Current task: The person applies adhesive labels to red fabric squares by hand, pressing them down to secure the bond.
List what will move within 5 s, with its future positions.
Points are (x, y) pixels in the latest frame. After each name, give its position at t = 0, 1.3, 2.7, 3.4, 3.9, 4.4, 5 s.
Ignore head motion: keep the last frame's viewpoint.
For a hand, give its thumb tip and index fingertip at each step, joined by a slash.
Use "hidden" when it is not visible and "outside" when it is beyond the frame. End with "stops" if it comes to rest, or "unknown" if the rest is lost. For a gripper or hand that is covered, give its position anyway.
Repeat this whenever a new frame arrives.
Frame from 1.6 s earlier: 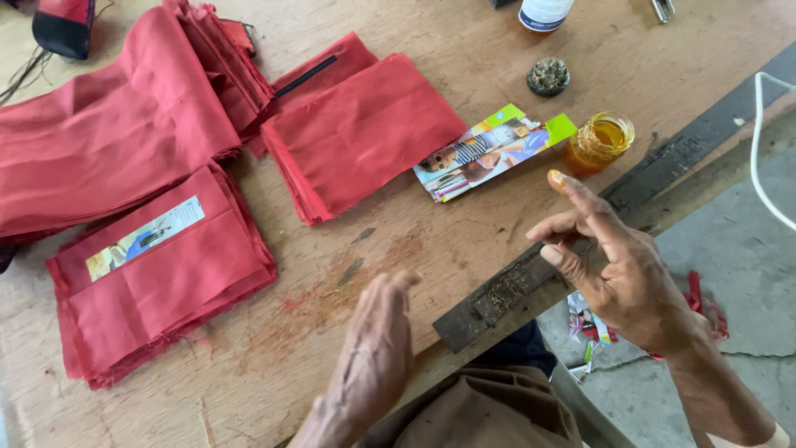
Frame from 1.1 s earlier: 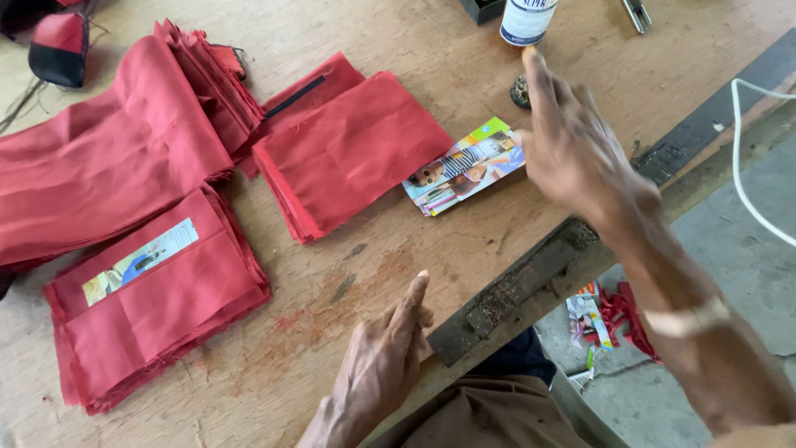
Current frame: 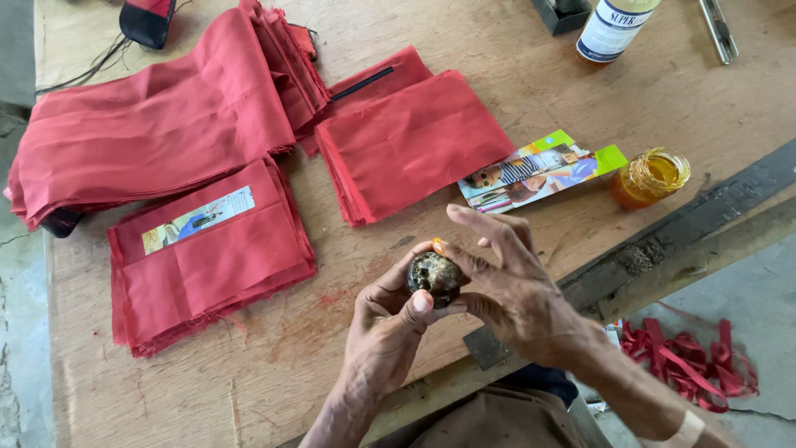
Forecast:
round black glue-encrusted jar lid: (434, 277) (442, 292) (446, 301) (436, 283) (428, 276) (422, 281) (421, 295)
left hand: (424, 292)/(436, 245) (436, 321)/(439, 260) (458, 329)/(446, 257) (404, 281)/(432, 258) (411, 284)/(423, 257) (432, 296)/(419, 268) (393, 257)/(427, 290)
right hand: (451, 305)/(439, 245) (473, 304)/(467, 309) (471, 261)/(470, 246) (464, 322)/(452, 268) (465, 298)/(450, 266) (465, 316)/(450, 285) (461, 332)/(443, 265)

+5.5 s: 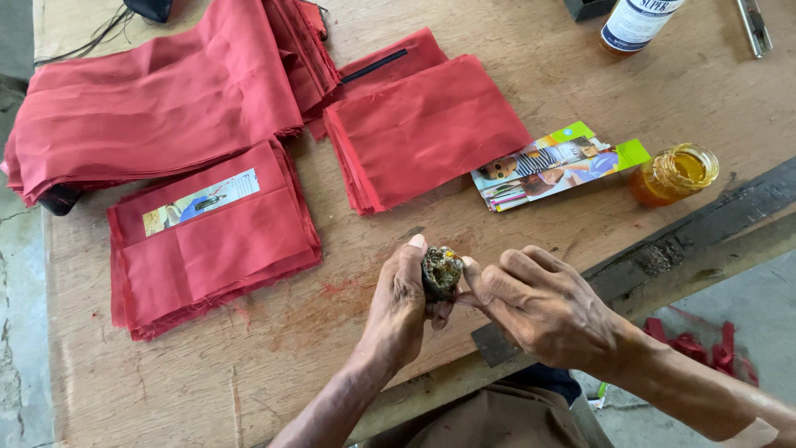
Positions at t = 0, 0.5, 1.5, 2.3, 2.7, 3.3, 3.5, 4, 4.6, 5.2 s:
round black glue-encrusted jar lid: (440, 274) (448, 299) (446, 280) (481, 290) (484, 303) (454, 279) (482, 321) (471, 306) (493, 327) (481, 324)
left hand: (413, 235)/(443, 269) (431, 258)/(454, 280) (410, 257)/(451, 257) (451, 292)/(467, 256) (475, 321)/(478, 267) (455, 298)/(448, 249) (449, 312)/(482, 282) (445, 307)/(469, 275) (453, 310)/(499, 308) (456, 320)/(492, 296)
right hand: (480, 311)/(471, 270) (461, 348)/(468, 304) (460, 309)/(464, 256) (506, 334)/(492, 219) (478, 365)/(468, 264) (469, 305)/(486, 268) (488, 356)/(471, 256) (487, 336)/(468, 263) (518, 357)/(475, 274) (501, 349)/(491, 263)

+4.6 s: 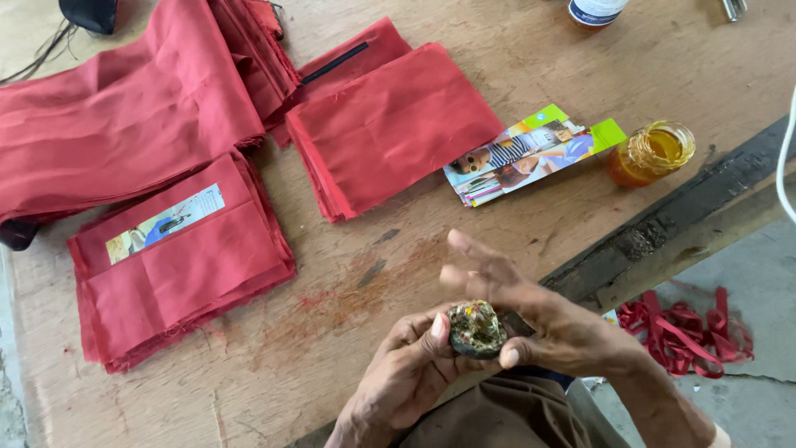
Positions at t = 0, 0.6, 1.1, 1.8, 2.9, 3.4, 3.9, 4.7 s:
round black glue-encrusted jar lid: (476, 330) (463, 329) (450, 297) (446, 282) (443, 295) (456, 279) (454, 302) (439, 262)
left hand: (434, 316)/(483, 308) (437, 327)/(474, 296) (427, 301)/(436, 258) (473, 317)/(434, 251) (451, 316)/(427, 254) (465, 300)/(421, 234) (441, 311)/(429, 250) (449, 277)/(384, 208)
right hand: (502, 361)/(455, 276) (485, 352)/(469, 264) (475, 319)/(469, 279) (492, 326)/(466, 291) (633, 214)/(563, 181) (497, 320)/(474, 273) (479, 314)/(460, 286) (471, 319)/(447, 261)

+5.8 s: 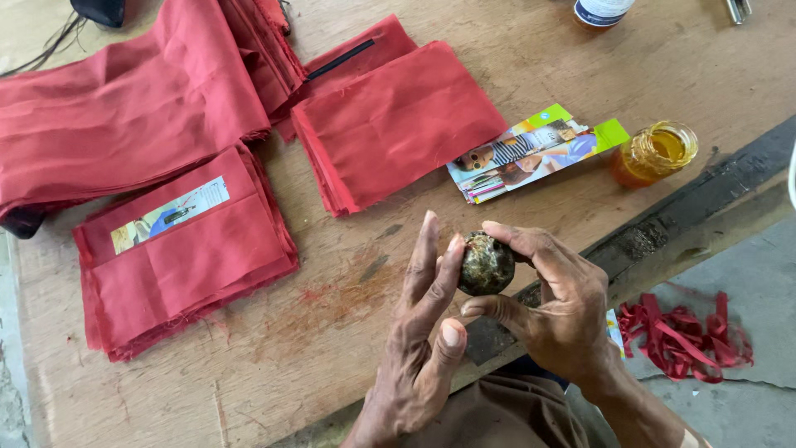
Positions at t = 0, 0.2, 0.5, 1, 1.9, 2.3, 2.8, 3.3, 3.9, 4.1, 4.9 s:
round black glue-encrusted jar lid: (484, 264) (506, 234) (485, 242) (449, 265) (540, 62) (533, 78) stops
purple printed paper strip with lime-green end: (553, 159) (553, 159) (553, 159) (553, 159) (553, 159) (553, 159) (552, 165) (556, 182) (520, 258) (510, 257) (486, 233)
left hand: (456, 320)/(457, 241) (455, 352)/(473, 273) (417, 301)/(415, 227) (479, 294)/(392, 199) (549, 79)/(551, 33) (542, 145)/(537, 128) (505, 232)/(492, 217) (476, 226)/(451, 233) (500, 240)/(497, 228) (515, 239)/(482, 242) (486, 255)/(492, 228)
right hand: (469, 314)/(496, 236) (486, 263)/(516, 194) (462, 277)/(500, 213) (461, 324)/(510, 219) (601, 197)/(629, 141) (593, 246)/(596, 194) (558, 155)/(553, 101) (541, 213)/(547, 146) (534, 254)/(542, 180) (575, 249)/(585, 183) (574, 313)/(569, 238)

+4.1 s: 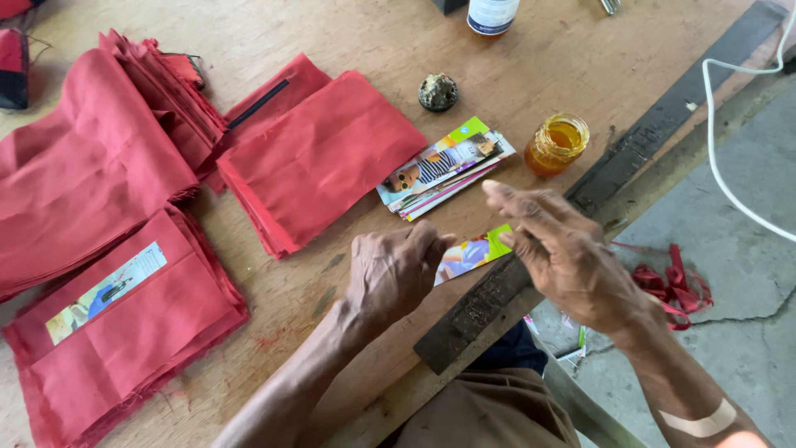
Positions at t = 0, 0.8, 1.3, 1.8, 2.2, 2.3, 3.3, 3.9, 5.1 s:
purple printed paper strip with lime-green end: (458, 259) (433, 240) (423, 245) (414, 250) (406, 249) (407, 250) (418, 253) (499, 250) (508, 280)
left hand: (453, 243)/(424, 251) (429, 263)/(430, 236) (415, 270)/(411, 240) (397, 265)/(402, 232) (375, 276)/(393, 241) (373, 274)/(394, 233) (415, 269)/(405, 229) (479, 277)/(486, 257) (500, 289)/(508, 270)
right hand: (503, 243)/(495, 181) (519, 302)/(497, 234) (538, 266)/(546, 188) (564, 188)/(570, 146) (583, 187)/(581, 125) (576, 186)/(581, 121) (554, 226)/(554, 167) (616, 238)/(669, 191) (536, 329)/(540, 239)

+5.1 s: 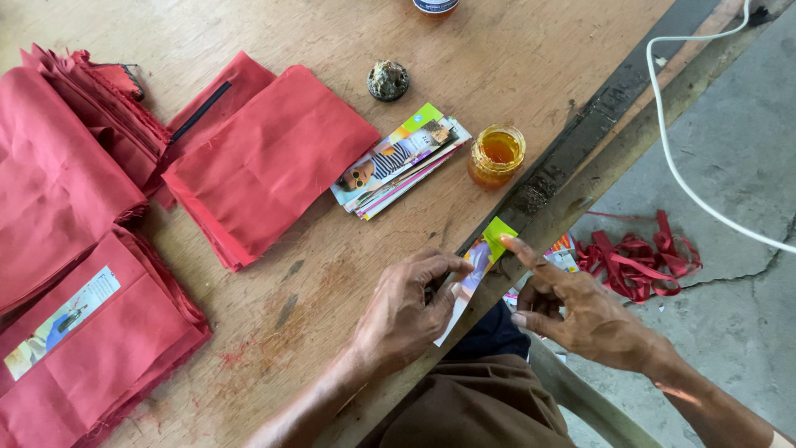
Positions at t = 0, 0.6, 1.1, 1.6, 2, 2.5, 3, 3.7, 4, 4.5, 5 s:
purple printed paper strip with lime-green end: (469, 277) (458, 277) (458, 277) (458, 277) (458, 277) (458, 277) (458, 277) (458, 277) (458, 277) (459, 275) (490, 260)
left hand: (462, 287)/(470, 266) (381, 311)/(376, 287) (369, 320)/(374, 299) (345, 319)/(343, 295) (340, 331)/(334, 314) (315, 345)/(309, 316) (334, 360)/(322, 329) (326, 348)/(317, 316) (315, 359)/(303, 326) (326, 359)/(307, 333) (325, 359)/(320, 333)
right hand: (506, 321)/(505, 229) (483, 372)/(448, 288) (510, 354)/(486, 270) (518, 305)/(509, 215) (498, 314)/(482, 230) (494, 355)/(438, 299) (502, 343)/(432, 297) (523, 306)/(476, 259) (466, 350)/(436, 295) (439, 328)/(417, 296) (501, 272)/(504, 253)

